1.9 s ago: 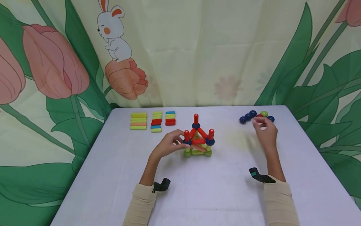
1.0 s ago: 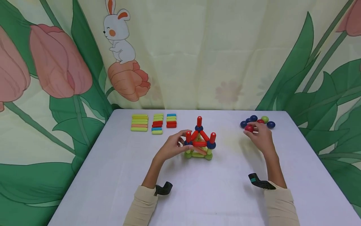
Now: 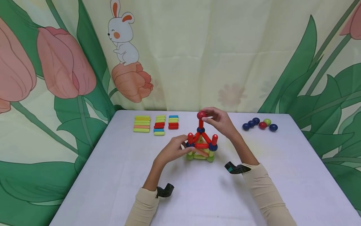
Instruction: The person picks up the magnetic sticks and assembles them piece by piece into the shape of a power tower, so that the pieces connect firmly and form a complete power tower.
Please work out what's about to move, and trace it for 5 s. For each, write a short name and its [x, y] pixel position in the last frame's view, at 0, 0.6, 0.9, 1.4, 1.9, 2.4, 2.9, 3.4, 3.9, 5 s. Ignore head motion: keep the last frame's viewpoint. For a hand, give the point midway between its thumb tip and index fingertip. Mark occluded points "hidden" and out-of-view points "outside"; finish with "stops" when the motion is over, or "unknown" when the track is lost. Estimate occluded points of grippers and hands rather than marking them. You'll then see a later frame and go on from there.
red magnetic ball: [201, 115] [201, 115] [201, 115] [201, 115] [201, 115] [199, 116] [199, 116] [192, 122] [193, 122] [191, 132]
dark blue magnetic ball: [246, 127] [246, 127] [246, 127] [245, 128] [237, 123] [220, 129] [220, 130] [218, 121] [218, 121] [201, 115]
dark blue magnetic ball: [251, 124] [251, 124] [251, 124] [251, 124] [251, 124] [251, 124] [251, 124] [251, 124] [250, 123] [243, 129]
left hand: [195, 148] [195, 147] [195, 147] [194, 148] [196, 147] [198, 149] [198, 151] [203, 154] [195, 135] [200, 141]
right hand: [204, 115] [234, 118] [247, 121] [245, 126] [238, 122] [222, 129] [218, 139] [219, 138] [249, 121] [244, 129]

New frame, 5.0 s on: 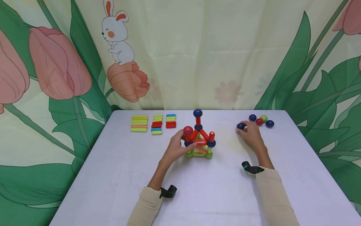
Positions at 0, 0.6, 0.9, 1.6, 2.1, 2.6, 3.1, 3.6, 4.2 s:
dark blue magnetic ball: [240, 126] [220, 125] [213, 129] [215, 128] [215, 127] [215, 127] [216, 127] [216, 127] [215, 130]
long yellow-green magnetic stick: [139, 130] [139, 130] [139, 130] [139, 130] [139, 130] [139, 130] [141, 130] [140, 135] [174, 128]
left hand: [197, 139] [199, 139] [198, 140] [194, 145] [166, 132] [138, 131] [140, 132] [139, 138] [175, 129]
right hand: [241, 127] [222, 126] [216, 130] [214, 139] [214, 138] [214, 138] [213, 137] [212, 138] [208, 141]

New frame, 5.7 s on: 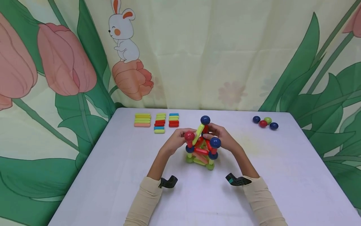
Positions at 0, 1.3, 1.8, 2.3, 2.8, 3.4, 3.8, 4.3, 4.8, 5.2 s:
magnetic stick tower: [202, 146] [203, 146] [202, 145] [200, 142] [198, 142] [194, 148] stops
red magnetic ball: [190, 136] [190, 131] [189, 129] [189, 121] [189, 119] [193, 124] [193, 124] [197, 125] stops
dark blue magnetic ball: [205, 120] [212, 122] [213, 122] [214, 123] [214, 128] [210, 142] [210, 142] [211, 145] stops
dark blue magnetic ball: [215, 143] [211, 146] [208, 145] [198, 140] [189, 138] [179, 141] stops
long yellow-green magnetic stick: [198, 134] [201, 133] [202, 133] [202, 129] [201, 131] [200, 139] [200, 140] [202, 141] stops
long peach magnetic stick: [142, 125] [144, 125] [143, 130] [154, 126] [182, 133] [188, 139] stops
left hand: [198, 134] [143, 127] [143, 131] [157, 126] [185, 134] [190, 138] [191, 138] [192, 137] [166, 128] [146, 123]
right hand: [205, 131] [209, 139] [210, 138] [209, 139] [206, 143] [208, 149] [201, 125] [197, 129] [198, 133] [201, 138]

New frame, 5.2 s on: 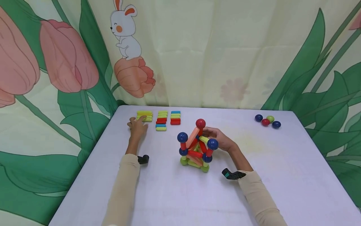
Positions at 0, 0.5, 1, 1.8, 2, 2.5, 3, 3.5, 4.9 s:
magnetic stick tower: [196, 148] [198, 148] [199, 145] [200, 141] [200, 141] [200, 142] [200, 142] [201, 143] [198, 141]
red magnetic ball: [200, 124] [206, 126] [211, 125] [214, 126] [214, 128] [214, 130] [215, 130] [215, 132] [197, 139]
dark blue magnetic ball: [213, 144] [212, 149] [206, 147] [194, 139] [193, 140] [192, 140] [191, 140] [192, 143] [212, 123]
dark blue magnetic ball: [182, 137] [184, 136] [187, 126] [192, 116] [194, 116] [195, 117] [195, 118] [195, 119] [185, 120]
long yellow-green magnetic stick: [204, 140] [206, 143] [209, 140] [204, 139] [204, 140] [204, 142] [203, 142] [204, 144] [200, 129]
long peach magnetic stick: [192, 137] [196, 138] [199, 133] [201, 128] [202, 129] [202, 131] [203, 131] [203, 132] [205, 138]
long yellow-green magnetic stick: [146, 120] [145, 125] [148, 119] [186, 134] [189, 133] [188, 131] [193, 130] [193, 132] [190, 135]
left hand: [147, 121] [146, 125] [150, 120] [189, 135] [190, 137] [192, 138] [195, 137] [195, 138] [178, 131]
right hand: [203, 136] [203, 141] [207, 139] [206, 136] [204, 138] [211, 138] [203, 117] [200, 119] [210, 135]

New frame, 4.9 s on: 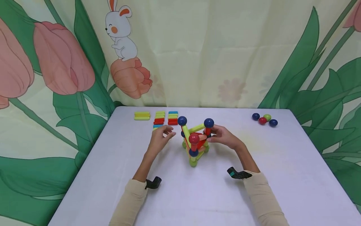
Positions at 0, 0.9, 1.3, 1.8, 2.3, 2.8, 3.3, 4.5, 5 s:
red magnetic ball: [194, 139] [191, 141] [190, 141] [190, 141] [190, 141] [189, 141] [188, 142] [187, 137] [189, 137]
dark blue magnetic ball: [182, 121] [183, 120] [184, 121] [184, 120] [184, 121] [184, 121] [185, 121] [189, 117] [188, 117]
short yellow-green magnetic stick: hidden [163, 131] [173, 124] [182, 129] [186, 130] [187, 130] [186, 130] [188, 126] [189, 127]
short light blue magnetic stick: [157, 126] [157, 126] [157, 126] [157, 126] [157, 126] [157, 126] hidden [174, 115] [196, 110]
left hand: [175, 131] [166, 131] [175, 123] [186, 130] [189, 133] [189, 133] [171, 126] [177, 113] [198, 111]
right hand: [207, 134] [205, 141] [204, 141] [204, 142] [204, 141] [204, 143] [204, 145] [203, 141] [204, 140]

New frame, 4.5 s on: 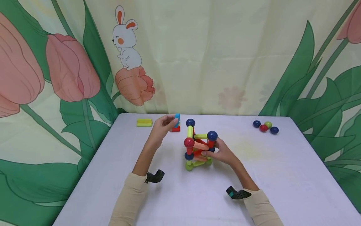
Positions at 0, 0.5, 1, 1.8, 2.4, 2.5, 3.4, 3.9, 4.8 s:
dark blue magnetic ball: [191, 123] [190, 123] [190, 122] [191, 123] [192, 123] [192, 122] [192, 123] [194, 121] [200, 116]
long peach magnetic stick: [201, 146] [202, 146] [204, 146] [204, 145] [203, 145] [203, 145] [203, 145] [200, 144] [199, 139]
short light blue magnetic stick: [177, 121] [198, 116] [201, 122] [202, 126] [204, 128] [203, 127] [203, 127] [203, 128] [206, 124]
short red magnetic stick: [163, 130] [163, 130] [163, 130] [163, 130] [163, 130] [163, 130] [161, 129] [163, 132] [195, 120]
left hand: [179, 119] [200, 117] [205, 123] [206, 128] [205, 123] [202, 121] [160, 128] [164, 133] [198, 121]
right hand: [205, 147] [206, 146] [218, 134] [217, 131] [214, 134] [212, 136] [208, 146] [205, 146] [206, 141]

